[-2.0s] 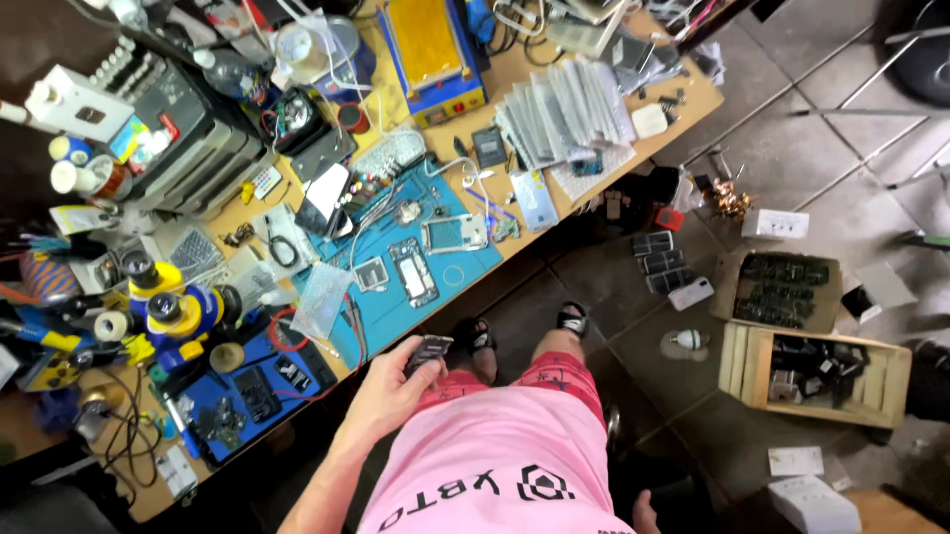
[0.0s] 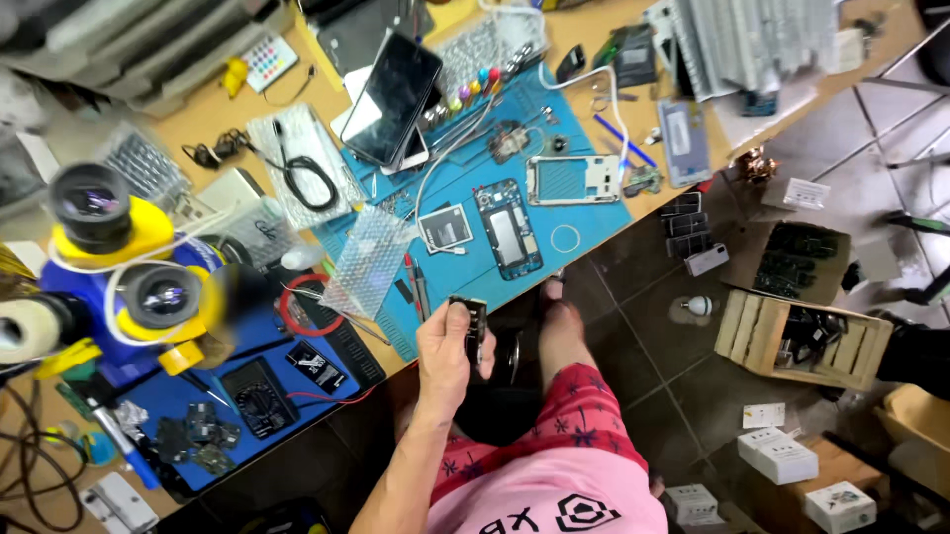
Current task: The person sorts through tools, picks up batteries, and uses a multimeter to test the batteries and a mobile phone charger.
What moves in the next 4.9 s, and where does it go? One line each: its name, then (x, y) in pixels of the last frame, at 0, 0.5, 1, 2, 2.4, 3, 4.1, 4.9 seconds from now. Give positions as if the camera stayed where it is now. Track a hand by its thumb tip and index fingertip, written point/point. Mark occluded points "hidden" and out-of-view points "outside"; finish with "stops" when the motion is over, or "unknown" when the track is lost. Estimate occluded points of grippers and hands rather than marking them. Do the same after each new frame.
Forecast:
black Samsung phone battery: (471, 326) (462, 337) (487, 471) (454, 409) (467, 407) (463, 348) (438, 294) (435, 304)
grey multimeter probe with red lead: (413, 282) (413, 282) (413, 282) (413, 282) (413, 282) (420, 269) (377, 361) (383, 350)
grey multimeter probe with black lead: (422, 291) (422, 291) (422, 291) (422, 291) (422, 291) hidden (385, 361) (370, 381)
left hand: (461, 310)/(477, 334) (443, 328)/(472, 342) (487, 486)/(491, 468) (451, 414)/(461, 407) (453, 427)/(452, 418) (437, 297)/(443, 295) (411, 337)/(401, 340) (417, 332)/(402, 331)

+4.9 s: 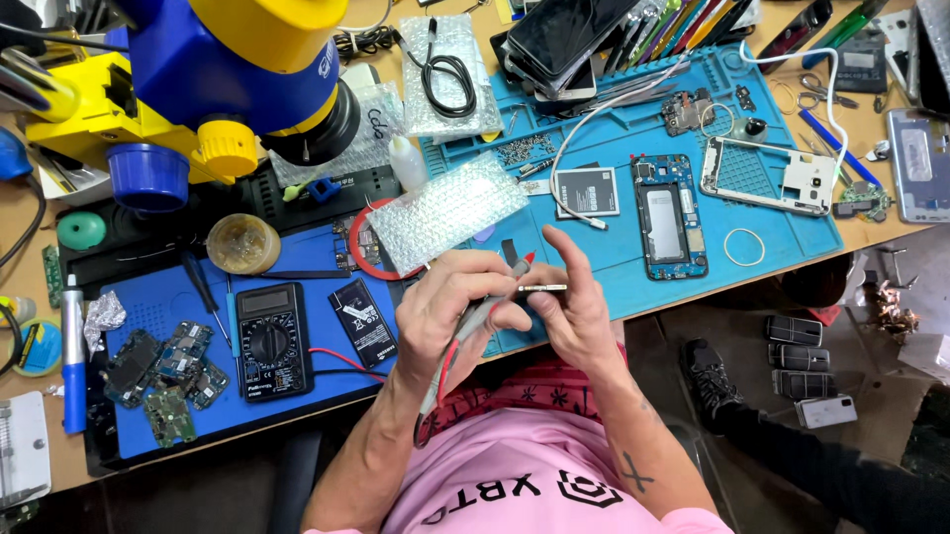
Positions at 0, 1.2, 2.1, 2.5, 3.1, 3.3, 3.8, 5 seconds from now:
black Samsung phone battery: (540, 291) hidden hidden (521, 301) (519, 306) (523, 305) (528, 303) (528, 312)
grey multimeter probe with red lead: (475, 319) (525, 256) (426, 356) (430, 308) (442, 312) (446, 313) (457, 313) (468, 319)
grey multimeter probe with black lead: (445, 368) (541, 306) (552, 300) (562, 296) (554, 300) (559, 296) (631, 342) (612, 342)
left hand: (533, 301)/(513, 289) (488, 251)/(507, 241) (479, 336)/(489, 307) (488, 311)/(497, 296) (502, 317)/(506, 301) (506, 317)/(509, 303) (511, 314)/(511, 306) (515, 318)/(511, 311)
right hand: (531, 293)/(548, 228) (513, 307)/(512, 275) (540, 309)/(502, 282) (554, 303)/(525, 270) (548, 308)/(513, 278) (557, 309)/(520, 274) (643, 382)/(615, 345) (616, 361)/(604, 328)

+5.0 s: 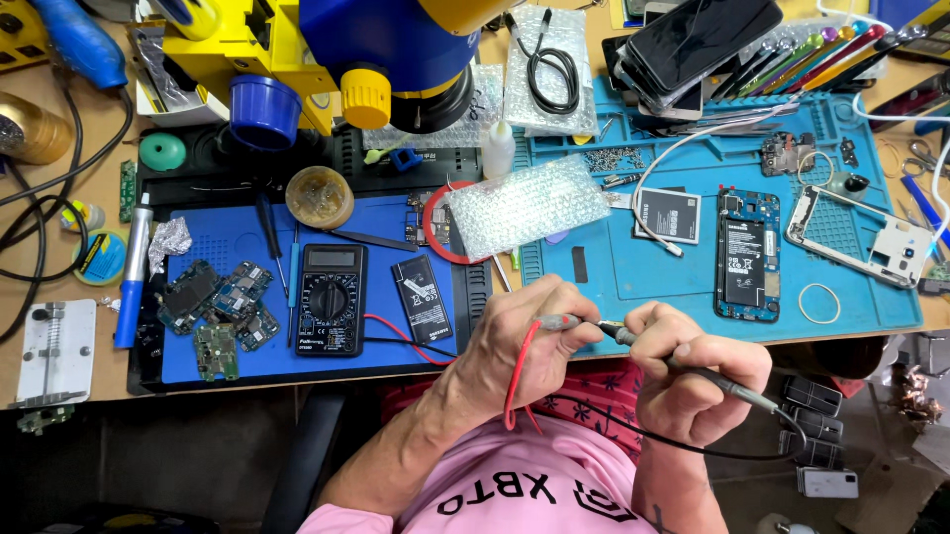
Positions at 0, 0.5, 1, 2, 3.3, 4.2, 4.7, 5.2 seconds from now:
grey multimeter probe with red lead: (558, 322) (599, 327) (603, 319) (595, 300) (598, 305) (599, 315) stops
grey multimeter probe with black lead: (701, 375) (693, 368) (689, 352) (686, 339) (681, 345) (689, 345) stops
left hand: (598, 330)/(586, 321) (617, 330)/(596, 330) (613, 326)/(592, 323) (604, 324)/(587, 329) (559, 317)/(574, 281) (605, 324)/(587, 325) stops
right hand: (711, 397)/(689, 359) (610, 350)/(606, 307) (609, 342)/(595, 299) (595, 315)/(591, 298) (589, 318)/(589, 315) stops

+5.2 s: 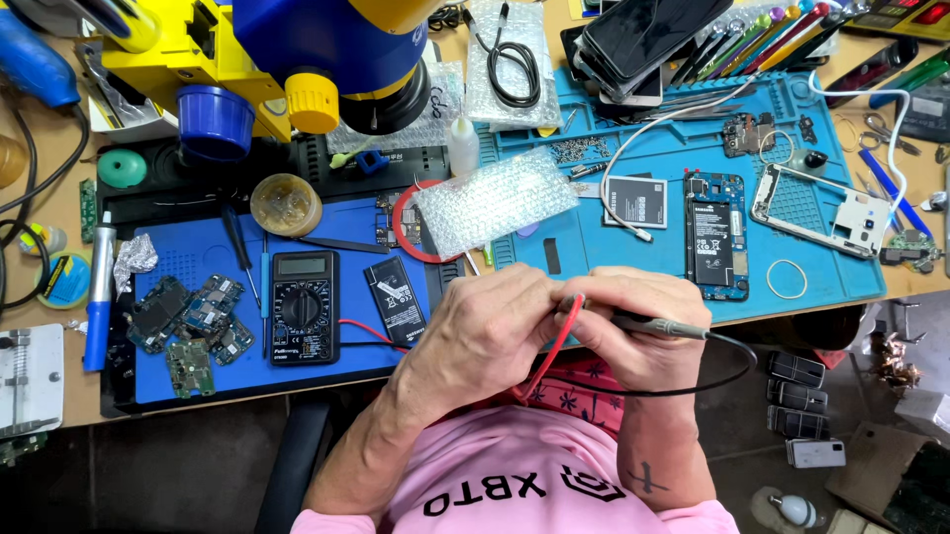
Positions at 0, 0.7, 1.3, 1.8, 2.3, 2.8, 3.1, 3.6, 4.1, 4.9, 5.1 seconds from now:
grey multimeter probe with red lead: (574, 303) (573, 300) (584, 301) (595, 298) (594, 299) (592, 303) (586, 303) (586, 306) (573, 311) stops
left hand: (576, 315)/(560, 312) (316, 270)/(322, 265) (304, 305)/(290, 324) (296, 307)/(298, 337) (272, 308)/(280, 340) (222, 355)/(261, 364) (224, 350)/(262, 362) (232, 358)/(267, 368) (561, 324)/(560, 284) (576, 324)/(563, 311) (577, 323)/(563, 310)
right hand: (552, 307)/(555, 299) (559, 302)/(566, 306) (573, 300)/(578, 291) (585, 305)/(591, 290) (586, 306)/(589, 297) (581, 305)/(586, 295) (579, 305)/(583, 294) (574, 308)/(581, 301) (554, 316)/(565, 313) (548, 315)/(553, 304) (543, 318)/(552, 312)

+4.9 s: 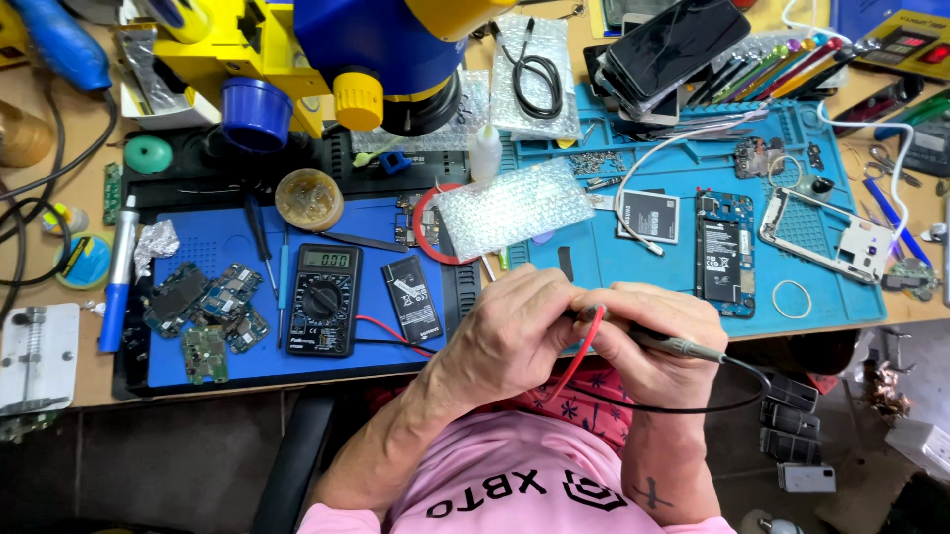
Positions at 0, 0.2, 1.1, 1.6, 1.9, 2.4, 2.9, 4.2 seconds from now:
grey multimeter probe with red lead: (591, 313) (594, 313) (591, 315) (565, 318) (555, 320) stops
grey multimeter probe with black lead: (672, 344) (676, 346) (681, 348) (683, 387) (678, 394) (672, 392) (673, 391) (667, 382)
left hand: (598, 326)/(585, 314) (600, 324)/(585, 312) (600, 330)/(589, 315) (587, 321)/(583, 312) (582, 321)/(582, 313) (579, 325)/(582, 313) (583, 323)/(580, 315) (570, 311)/(576, 324)
right hand: (572, 315)/(576, 306) (568, 318)/(575, 313) (620, 316)/(616, 295) (663, 384)/(639, 363) (658, 386)/(637, 377) (651, 383)/(632, 374) (651, 385)/(634, 376) (643, 370)/(630, 356)

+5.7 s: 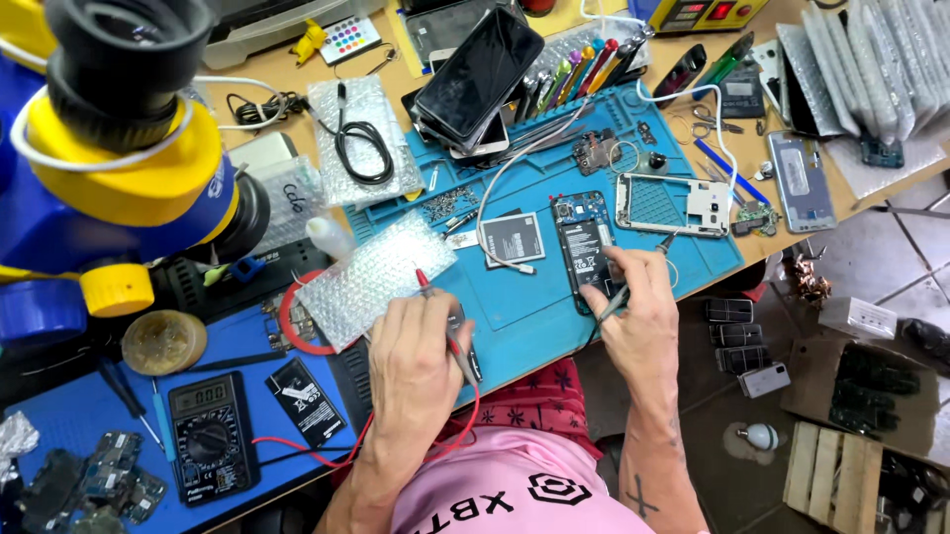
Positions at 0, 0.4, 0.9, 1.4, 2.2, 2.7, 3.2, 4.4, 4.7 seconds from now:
black Samsung phone battery: (469, 363) (449, 326) stops
black phone battery with white print: (586, 258) (586, 258) (580, 252) (575, 248) (537, 343) (507, 343) (493, 336) (501, 321) (501, 320)
grey multimeter probe with red lead: (448, 329) (565, 296) (567, 279) (566, 293) (502, 342) (424, 335) (393, 379) (442, 371) (442, 367)
grey multimeter probe with black lead: (619, 297) (620, 265) (611, 269) (603, 265) (581, 319) (551, 333) (533, 340) (591, 347) (613, 364)
left hand: (471, 323)/(459, 312) (582, 329)/(577, 300) (585, 311)/(582, 274) (587, 310)/(579, 273) (520, 334)/(514, 330) (454, 321)/(465, 301) (438, 362)/(455, 339) (480, 347)/(482, 333) (480, 344)/(481, 330)
right hand: (584, 285)/(610, 250) (588, 263)/(594, 222) (599, 235)/(581, 218) (585, 221)/(568, 209) (556, 351)/(526, 299) (512, 343)/(515, 333) (501, 330)/(505, 328) (555, 349)/(565, 325) (605, 382)/(597, 336)

